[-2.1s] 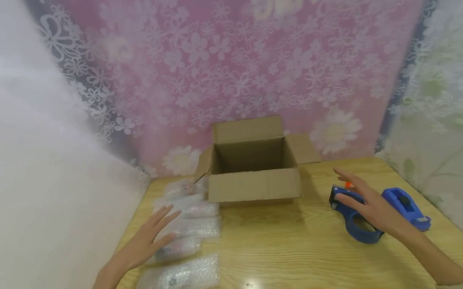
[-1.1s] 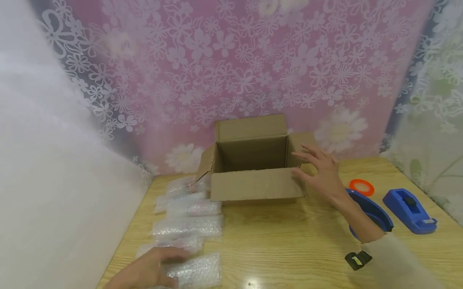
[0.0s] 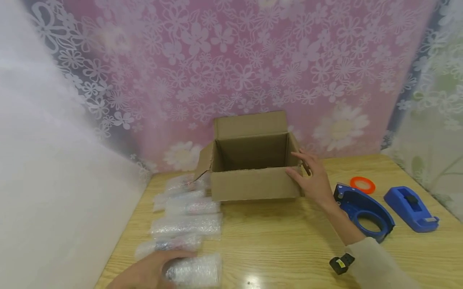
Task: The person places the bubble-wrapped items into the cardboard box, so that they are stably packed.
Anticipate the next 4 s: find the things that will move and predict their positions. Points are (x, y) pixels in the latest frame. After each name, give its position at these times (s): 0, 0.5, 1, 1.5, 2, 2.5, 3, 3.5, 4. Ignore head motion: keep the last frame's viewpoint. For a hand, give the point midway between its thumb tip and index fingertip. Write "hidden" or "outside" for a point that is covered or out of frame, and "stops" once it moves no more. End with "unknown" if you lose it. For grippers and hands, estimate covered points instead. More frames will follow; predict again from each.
wide bubble-wrapped bottle with dark cap: (188, 271) (187, 232) (181, 187) (207, 156) (239, 147) (261, 157) (260, 161) hidden hidden
left hand: (195, 269) (183, 236) (178, 193) (202, 160) (235, 151) (259, 158) (258, 162) (257, 159) (221, 161)

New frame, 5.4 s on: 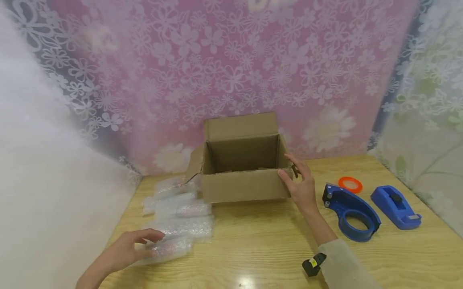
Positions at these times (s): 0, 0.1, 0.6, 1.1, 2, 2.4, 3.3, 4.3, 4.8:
bubble-wrapped pink tube with dark cap: (165, 250) (165, 250) (164, 251) (164, 251) (161, 240) (160, 213) (194, 154) (244, 156) (242, 163)
left hand: (166, 244) (166, 246) (165, 253) (168, 253) (165, 238) (159, 214) (194, 156) (244, 157) (243, 158)

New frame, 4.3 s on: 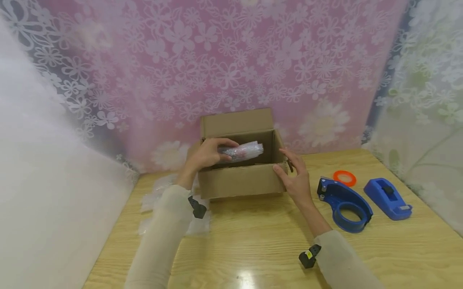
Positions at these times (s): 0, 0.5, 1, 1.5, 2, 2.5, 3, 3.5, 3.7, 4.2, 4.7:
bubble-wrapped pink tube with dark cap: (239, 153) (238, 159) (233, 165) stops
long white bubble-wrapped item: (190, 224) (190, 224) (190, 224) (190, 224) (190, 224) (190, 224) (190, 224) (181, 225) (180, 226) (179, 224) (174, 214)
left hand: (240, 153) (239, 154) (236, 148) (207, 159) (180, 180) (172, 210) (175, 223) (177, 229) (177, 229) (177, 225) (169, 213)

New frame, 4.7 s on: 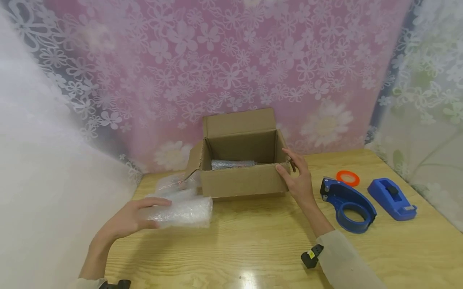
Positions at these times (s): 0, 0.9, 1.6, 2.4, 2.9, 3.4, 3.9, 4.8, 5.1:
long white bubble-wrapped item: (178, 213) (206, 163) (239, 148) (250, 159) hidden hidden hidden hidden hidden
left hand: (172, 213) (194, 166) (227, 150) (244, 159) (243, 159) (227, 158) (201, 168) (183, 196) (187, 203)

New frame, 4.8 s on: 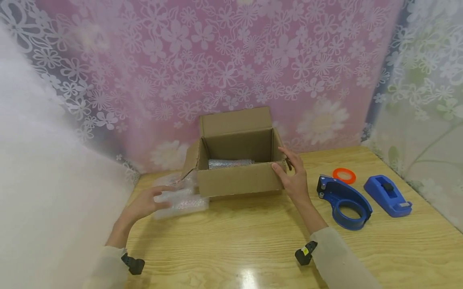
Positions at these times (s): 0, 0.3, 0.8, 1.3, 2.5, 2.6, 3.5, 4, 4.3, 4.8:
bubble-wrapped pale pink item: (182, 206) (182, 206) (183, 205) (182, 206) (176, 204) (175, 203) (194, 163) (218, 151) (229, 151) (237, 156)
left hand: (179, 196) (184, 203) (187, 205) (186, 207) (175, 202) (174, 201) (191, 165) (216, 152) (228, 151) (236, 154)

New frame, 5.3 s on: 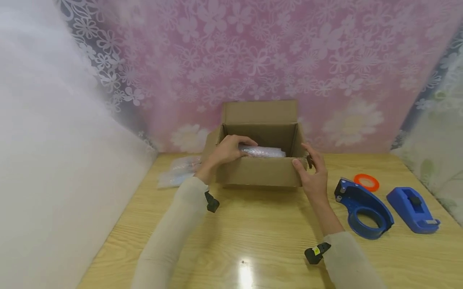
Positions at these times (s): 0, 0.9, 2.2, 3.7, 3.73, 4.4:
slim white bubble-wrapped item: (175, 180) (175, 180) (187, 179) (181, 182) (180, 180) (206, 143)
left hand: (259, 151) (242, 137) (191, 174) (183, 179) (182, 179) (204, 145)

